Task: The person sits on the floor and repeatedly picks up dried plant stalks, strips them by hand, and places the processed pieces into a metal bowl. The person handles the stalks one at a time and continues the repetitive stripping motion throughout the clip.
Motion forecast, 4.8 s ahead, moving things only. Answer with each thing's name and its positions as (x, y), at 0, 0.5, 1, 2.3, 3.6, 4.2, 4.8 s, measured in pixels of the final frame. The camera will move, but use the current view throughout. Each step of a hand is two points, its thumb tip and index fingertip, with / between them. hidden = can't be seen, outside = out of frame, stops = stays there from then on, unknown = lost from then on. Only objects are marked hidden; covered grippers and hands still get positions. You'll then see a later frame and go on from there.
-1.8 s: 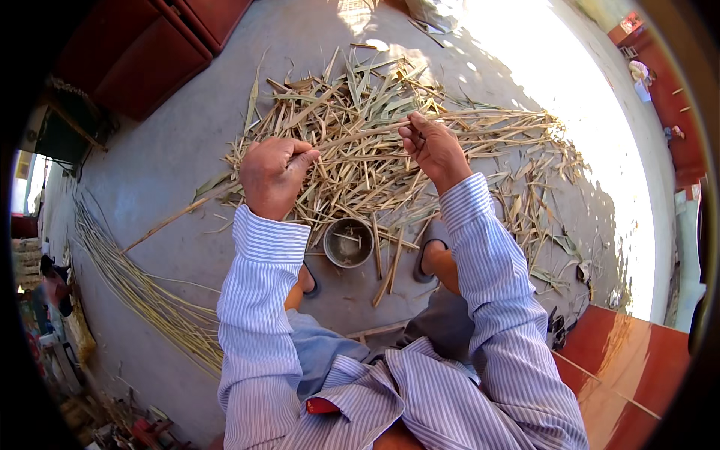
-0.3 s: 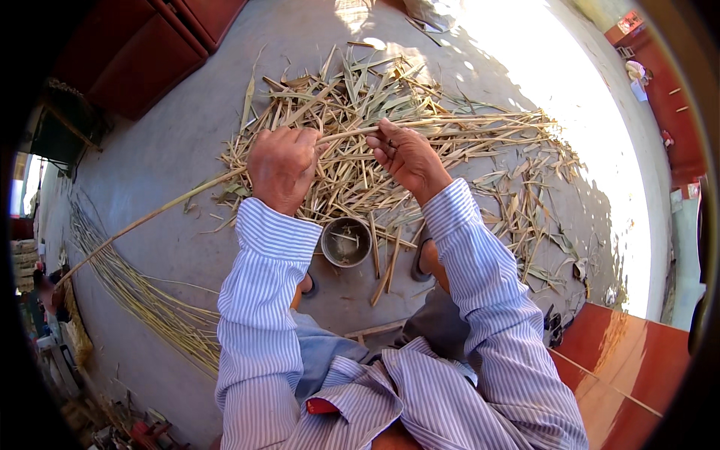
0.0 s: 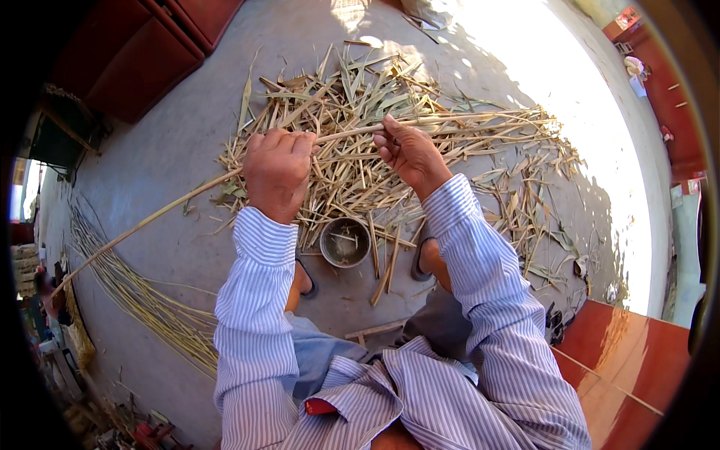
long dried reed stalk: (335, 136) (326, 143) (330, 135) (350, 130) (368, 121) (400, 121) (411, 125)
left hand: (314, 150)/(311, 140) (242, 99)/(226, 104) (293, 154)/(285, 149) (317, 150)/(307, 143) (327, 126)/(308, 117) (361, 140)/(349, 134) (341, 108)/(331, 104)
right hand: (391, 118)/(384, 125) (384, 124)/(378, 132) (390, 114)/(385, 124) (406, 110)/(399, 117) (443, 105)/(432, 116) (435, 106)/(429, 112) (419, 118)/(414, 121)

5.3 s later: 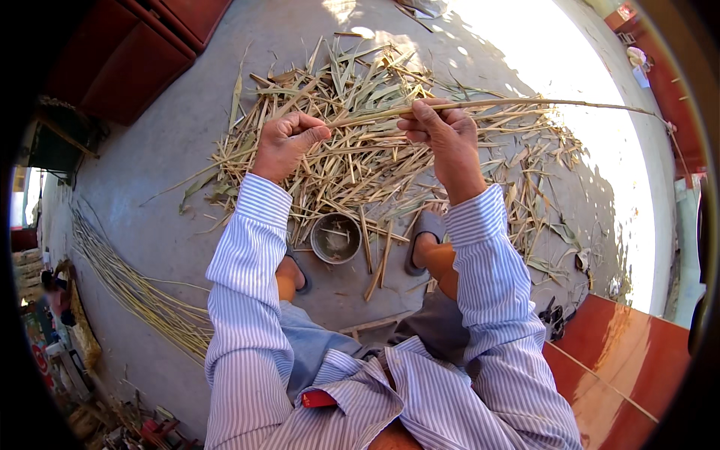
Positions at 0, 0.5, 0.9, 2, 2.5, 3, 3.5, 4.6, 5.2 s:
long dried reed stalk: (388, 112) (400, 115) (393, 109) (397, 113) (404, 110) (403, 112) (380, 114) (388, 111) (379, 114)
left hand: (327, 132)/(324, 127) (253, 113)/(253, 118) (331, 129)/(321, 122) (359, 125)/(351, 114) (319, 111)/(304, 97) (227, 93)/(224, 95) (315, 122)/(313, 118) (342, 124)/(334, 118) (320, 139)/(308, 132)
right hand: (420, 102)/(415, 104) (413, 111)/(407, 106) (402, 101)/(395, 106) (397, 105)/(392, 107) (424, 101)/(420, 105) (436, 99)/(430, 108) (435, 99)/(429, 108) (430, 99)/(415, 105) (439, 94)/(425, 102)

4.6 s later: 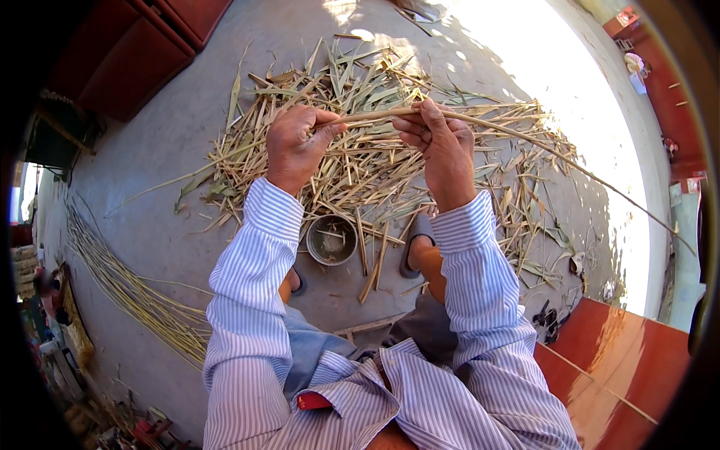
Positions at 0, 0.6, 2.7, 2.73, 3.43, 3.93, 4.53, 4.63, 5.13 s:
long dried reed stalk: (388, 112) (379, 115) (373, 127) (373, 128) (359, 112) (377, 115) (358, 126) (358, 127) (364, 126)
left hand: (342, 125)/(334, 118) (320, 139)/(307, 132) (337, 148)/(332, 151) (338, 149)/(333, 152) (321, 139)/(308, 128) (284, 102)/(255, 94) (351, 140)/(340, 134) (353, 133)/(344, 133) (236, 111)/(222, 117)
right hand: (430, 101)/(415, 107) (439, 97)/(425, 104) (409, 107)/(399, 108) (409, 107)/(399, 108) (426, 95)/(417, 102) (412, 99)/(405, 109) (395, 105)/(388, 112) (390, 107)/(384, 114) (420, 103)/(415, 108)

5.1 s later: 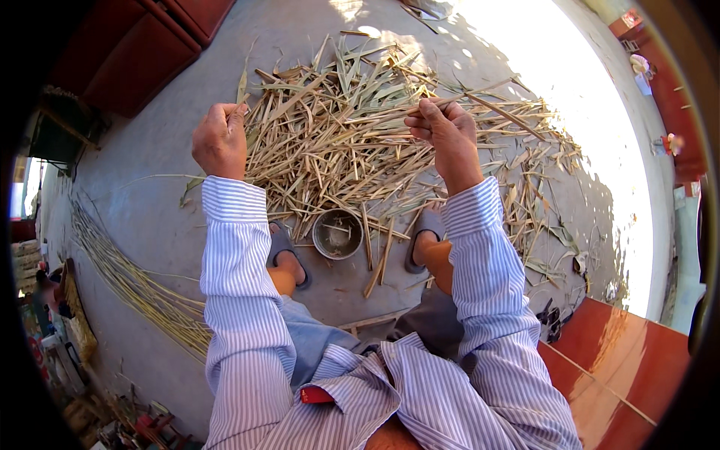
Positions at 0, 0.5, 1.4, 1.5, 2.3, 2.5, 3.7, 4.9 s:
long dried reed stalk: (371, 121) (364, 122) (339, 109) (324, 113) (338, 122) (331, 135) (320, 161) (235, 232)
left hand: (244, 106)/(231, 112) (339, 137)/(337, 137) (313, 122)/(305, 121) (296, 124)/(291, 124) (359, 112)/(352, 107) (274, 95)/(253, 93) (339, 147)/(328, 146) (321, 202)/(319, 191)
right hand: (426, 100)/(422, 104) (410, 101)/(404, 103) (435, 93)/(429, 88) (435, 93)/(427, 87) (423, 97)/(417, 99) (434, 96)/(431, 100) (458, 91)/(452, 97) (324, 227)/(318, 209)

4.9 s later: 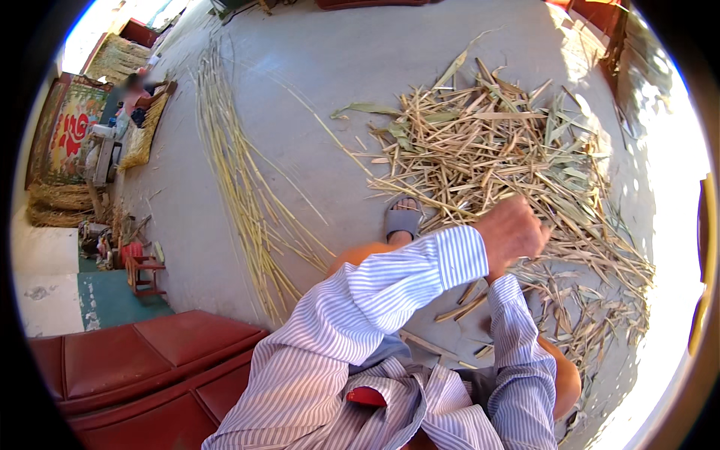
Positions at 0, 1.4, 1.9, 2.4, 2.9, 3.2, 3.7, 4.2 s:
long dried reed stalk: (388, 186) (374, 180) (324, 170) (276, 176) (243, 173) hidden hidden hidden
left hand: (517, 242)/(526, 235) (515, 203)/(508, 195) (446, 183)/(454, 178) (346, 214)/(350, 208) (266, 248)/(271, 240) (310, 251)/(313, 239) (560, 254)/(561, 243) (560, 254)/(568, 243)
right hand: (469, 246)/(475, 227) (565, 201)/(560, 189) (657, 276)/(657, 270) (562, 344)/(564, 343) (546, 349)/(547, 345) (536, 367)/(538, 367) (569, 273)/(573, 275) (608, 234)/(604, 232)

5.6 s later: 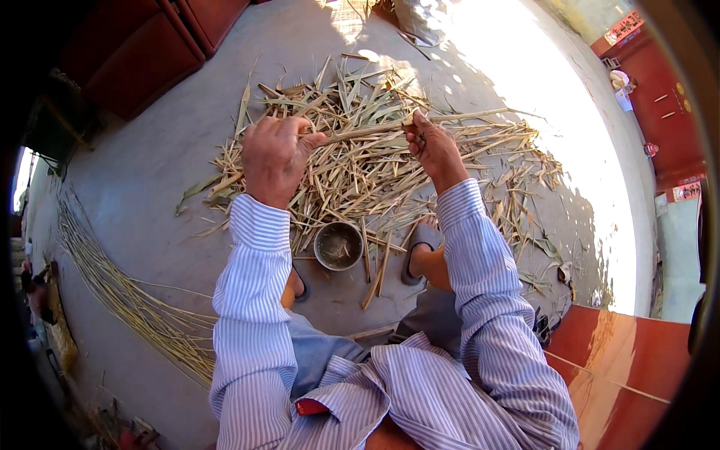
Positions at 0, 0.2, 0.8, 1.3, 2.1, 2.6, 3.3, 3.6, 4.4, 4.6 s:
long dried reed stalk: (377, 128) (368, 127) (370, 125) (378, 118) (385, 121) (387, 127) (388, 121) (378, 101) (401, 118) (406, 120)
left hand: (319, 135)/(304, 130) (342, 146)/(328, 135) (228, 92)/(217, 90) (275, 138)/(265, 135) (342, 135)/(327, 135) (327, 139)/(311, 135) (369, 135)/(353, 131) (346, 126)/(331, 126) (365, 134)/(350, 129) (389, 133)/(375, 129)
right hand: (417, 112)/(412, 122) (401, 106)/(396, 119) (400, 114)/(393, 121) (438, 107)/(431, 107) (420, 107)/(409, 107) (465, 106)/(460, 111) (426, 105)/(416, 112) (430, 116)/(421, 123) (445, 110)/(436, 108) (439, 108)/(428, 107)

